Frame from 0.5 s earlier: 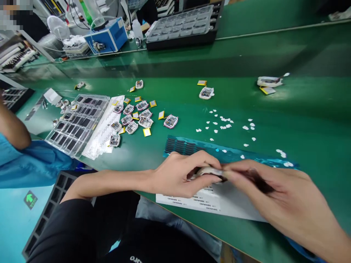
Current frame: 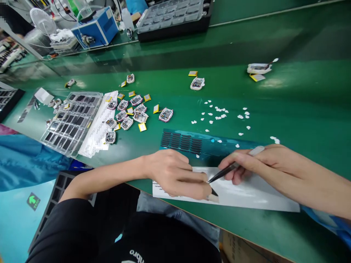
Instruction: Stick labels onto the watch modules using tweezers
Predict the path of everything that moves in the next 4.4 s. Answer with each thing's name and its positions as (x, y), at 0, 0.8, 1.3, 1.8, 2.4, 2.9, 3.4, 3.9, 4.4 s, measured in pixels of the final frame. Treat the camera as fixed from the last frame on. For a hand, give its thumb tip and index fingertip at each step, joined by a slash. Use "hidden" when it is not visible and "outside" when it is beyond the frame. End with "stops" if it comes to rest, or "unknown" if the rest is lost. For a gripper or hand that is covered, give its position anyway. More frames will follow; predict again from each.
metal tweezers: (236, 165) (228, 162) (279, 146) (263, 150) (260, 153) (263, 157) (263, 149) (243, 143) (239, 147)
white watch module with battery: (211, 194) (212, 195) (206, 166) (215, 174) (215, 176) (213, 176) (191, 130) (197, 139) (195, 142)
small white label: hidden (213, 194) (223, 169) (214, 172) (214, 174) hidden hidden hidden hidden
left hand: (199, 189)/(195, 192) (200, 186)/(194, 189) (215, 170)/(215, 168) (219, 188)/(226, 172) (223, 191)/(226, 174) (216, 180)/(223, 175) (190, 125)/(190, 130) (195, 131)/(192, 139) (194, 134)/(190, 142)
right hand: (232, 154)/(232, 182) (217, 159)/(220, 177) (273, 131)/(256, 152) (251, 141)/(236, 159) (249, 142)/(232, 164) (257, 177)/(240, 165) (236, 146)/(222, 142) (228, 143)/(216, 145) (222, 145)/(213, 146)

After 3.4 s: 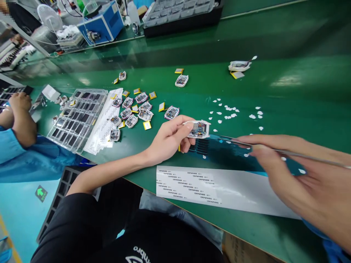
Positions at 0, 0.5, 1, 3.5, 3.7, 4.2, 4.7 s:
metal tweezers: (280, 152) (256, 145) (251, 149) (253, 176) (250, 177) (256, 175) (271, 173)
white watch module with battery: (198, 129) (209, 140) (204, 143) (177, 133) (179, 133) (185, 96) (169, 78)
white watch module with battery: (182, 80) (182, 80) (182, 80) (182, 80) (182, 80) (182, 80) (164, 68)
left hand: (198, 124)/(198, 129) (203, 131)/(199, 138) (202, 134)/(197, 142) (214, 137)/(200, 126) (213, 137)/(201, 127) (188, 104)/(187, 86) (156, 81)/(151, 80)
right hand: (249, 148)/(232, 143) (240, 144)/(225, 146) (232, 147)/(222, 146) (239, 169)/(221, 156) (238, 166)/(221, 154) (250, 168)/(237, 153) (259, 159)/(258, 151)

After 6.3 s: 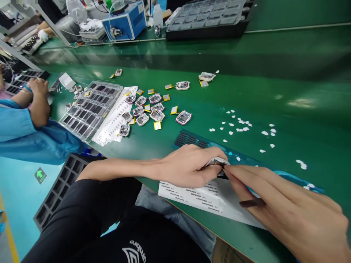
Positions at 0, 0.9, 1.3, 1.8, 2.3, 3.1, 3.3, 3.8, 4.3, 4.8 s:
metal tweezers: (250, 201) (261, 199) (253, 197) (253, 198) (236, 195) (268, 188) (282, 197) (275, 193) (258, 193) (259, 188)
white watch module with battery: (218, 164) (219, 177) (219, 174) (217, 169) (215, 167) (222, 177) (231, 180) (225, 175) (229, 178) (230, 180)
left hand: (219, 168)/(226, 170) (225, 181)/(228, 179) (218, 173)/(222, 166) (216, 169)/(220, 162) (222, 172)/(217, 161) (224, 180)/(224, 174) (224, 181)/(225, 176) (220, 177)/(221, 172) (219, 178)/(224, 177) (221, 178)/(225, 178)
right hand: (234, 178)/(227, 158) (261, 166)/(255, 144) (253, 177)/(244, 158) (252, 206)/(241, 182) (234, 180)/(227, 158) (231, 172)/(231, 178) (258, 174)/(242, 177) (269, 177)/(251, 204) (249, 175)/(240, 202) (239, 191)/(241, 210)

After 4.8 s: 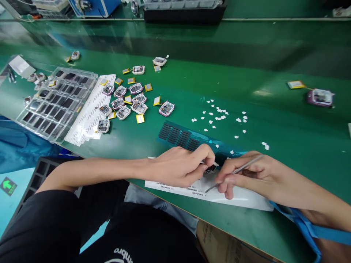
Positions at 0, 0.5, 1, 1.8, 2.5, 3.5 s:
metal tweezers: (235, 172) (277, 148) (260, 153) (253, 153) (256, 175) (242, 152)
white watch module with battery: (210, 167) (206, 159) (211, 168) (210, 173) (206, 167) (196, 141)
small white label: (202, 194) (221, 166) (208, 169) (206, 172) hidden hidden
left hand: (202, 166)/(206, 166) (206, 165)/(212, 155) (212, 185)/(231, 159) (207, 186)/(233, 174) (202, 171)/(225, 161) (197, 139)/(195, 144)
right hand: (218, 178)/(220, 194) (265, 140)/(245, 156) (246, 143)/(226, 169) (242, 145)/(225, 173) (234, 174)/(222, 163) (221, 147)/(210, 152)

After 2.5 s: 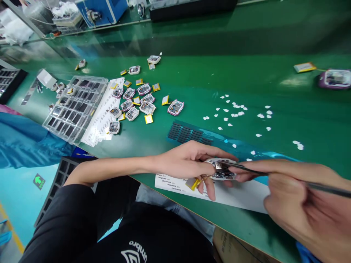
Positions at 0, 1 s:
metal tweezers: (285, 180) (265, 153)
white watch module with battery: (221, 169) (208, 140)
left hand: (216, 174)/(245, 163) (209, 139)/(207, 144)
right hand: (255, 178)/(240, 165) (238, 147)/(225, 153)

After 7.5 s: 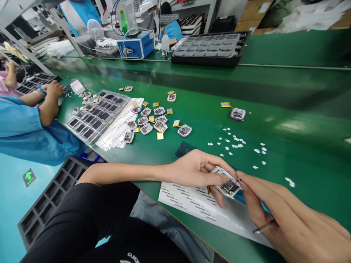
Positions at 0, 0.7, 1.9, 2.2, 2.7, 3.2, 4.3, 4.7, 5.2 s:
metal tweezers: hidden hidden hidden hidden (278, 239) (273, 208) (317, 219) (263, 181) (253, 177)
white watch module with battery: (226, 182) (224, 182) (221, 180) (221, 182) (225, 185) (227, 187) (206, 215) (201, 199) (200, 196)
white label backing sheet: (217, 210) (217, 210) (217, 210) (217, 210) (217, 210) (217, 210) (233, 213) (232, 211) (230, 208)
left hand: (232, 183)/(238, 182) (229, 182)/(235, 185) (228, 185)/(221, 175) (227, 185)/(221, 176) (229, 188)/(223, 183) (231, 191)/(220, 183) (210, 222)/(207, 220) (199, 204)/(205, 203) (201, 202)/(207, 200)

